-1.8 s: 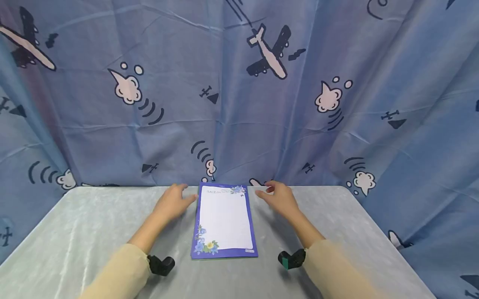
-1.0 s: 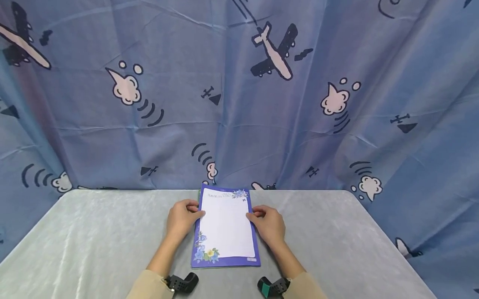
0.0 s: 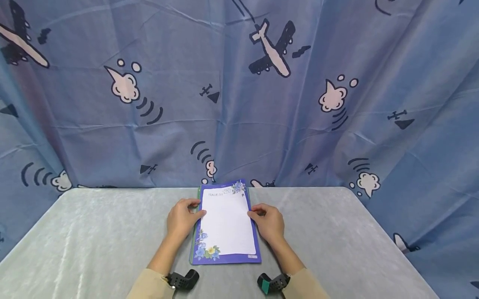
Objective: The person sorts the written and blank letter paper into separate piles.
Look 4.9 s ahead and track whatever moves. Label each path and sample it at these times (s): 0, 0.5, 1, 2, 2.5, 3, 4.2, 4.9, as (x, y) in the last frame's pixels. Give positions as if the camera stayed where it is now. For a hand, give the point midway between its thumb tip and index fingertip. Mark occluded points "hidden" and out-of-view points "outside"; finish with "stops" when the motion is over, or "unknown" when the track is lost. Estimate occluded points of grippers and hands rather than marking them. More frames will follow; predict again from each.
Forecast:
purple-bordered written letter paper: (226, 222) (229, 223) (230, 221) (238, 215) (250, 208) (267, 201) (289, 207) (284, 217)
left hand: (211, 207) (213, 206) (214, 205) (220, 197) (232, 199) (249, 192) (272, 197) (269, 209)
right hand: (258, 211) (260, 209) (260, 208) (271, 200) (285, 196) (304, 191) (322, 198) (315, 210)

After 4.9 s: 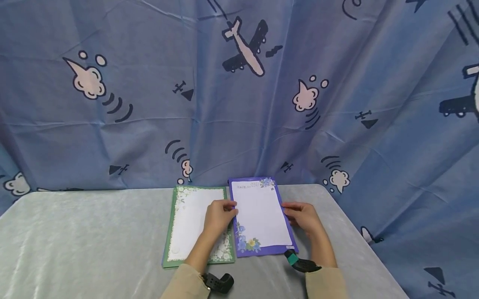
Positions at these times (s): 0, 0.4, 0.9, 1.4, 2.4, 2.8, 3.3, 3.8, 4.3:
left hand: (245, 207) (245, 210) (245, 211) (244, 212) (236, 201) (205, 202) (189, 198) (183, 201) (183, 208)
right hand: (290, 207) (290, 211) (290, 212) (291, 211) (292, 191) (275, 184) (249, 187) (234, 201) (232, 208)

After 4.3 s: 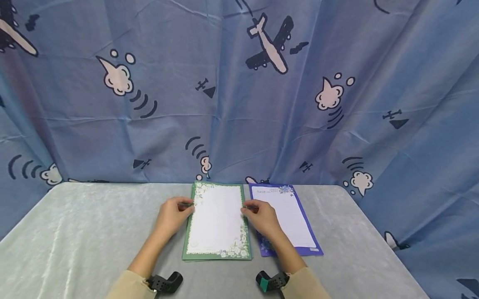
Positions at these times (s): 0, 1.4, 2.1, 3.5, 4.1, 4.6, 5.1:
green-bordered blank letter paper: (218, 219) (216, 215) (219, 210) (176, 187) (163, 196) (159, 203) (155, 210)
left hand: (203, 205) (201, 207) (202, 199) (156, 171) (144, 180) (141, 186) (139, 194)
right hand: (250, 206) (250, 210) (253, 202) (216, 175) (203, 187) (198, 194) (193, 202)

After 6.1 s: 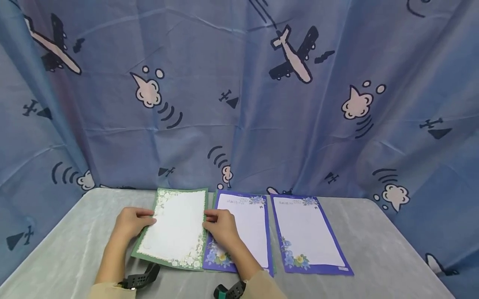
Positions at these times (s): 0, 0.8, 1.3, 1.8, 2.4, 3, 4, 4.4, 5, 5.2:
left hand: (163, 217) (164, 214) (166, 212) (189, 202) (231, 215) (232, 223) (232, 223) (230, 220) (229, 216) (230, 214)
right hand: (212, 217) (212, 217) (217, 209) (248, 205) (276, 213) (276, 221) (276, 221) (277, 219) (279, 216) (282, 214)

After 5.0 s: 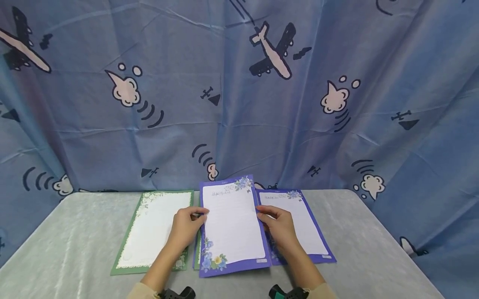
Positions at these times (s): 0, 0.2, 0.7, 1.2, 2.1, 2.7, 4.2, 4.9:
purple-bordered written letter paper: (232, 224) (234, 225) (239, 218) (256, 210) (292, 195) (298, 203) (287, 225) (286, 225)
left hand: (215, 214) (216, 211) (220, 201) (234, 196) (269, 179) (276, 189) (273, 217) (271, 214)
right hand: (265, 211) (267, 208) (275, 202) (292, 192) (330, 182) (338, 187) (319, 213) (318, 213)

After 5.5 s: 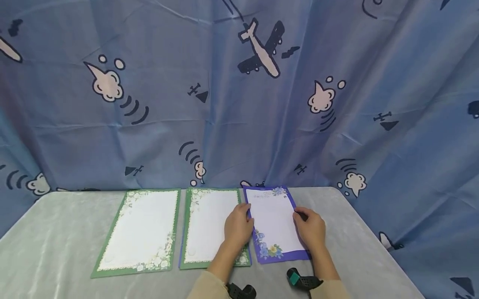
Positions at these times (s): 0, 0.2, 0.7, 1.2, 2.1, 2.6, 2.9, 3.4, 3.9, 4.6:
left hand: (258, 210) (259, 212) (257, 210) (272, 205) (210, 203) (204, 207) (203, 210) (201, 213) (202, 216) (202, 217)
right hand: (303, 209) (304, 211) (303, 210) (295, 201) (273, 195) (256, 204) (252, 210) (250, 216) stops

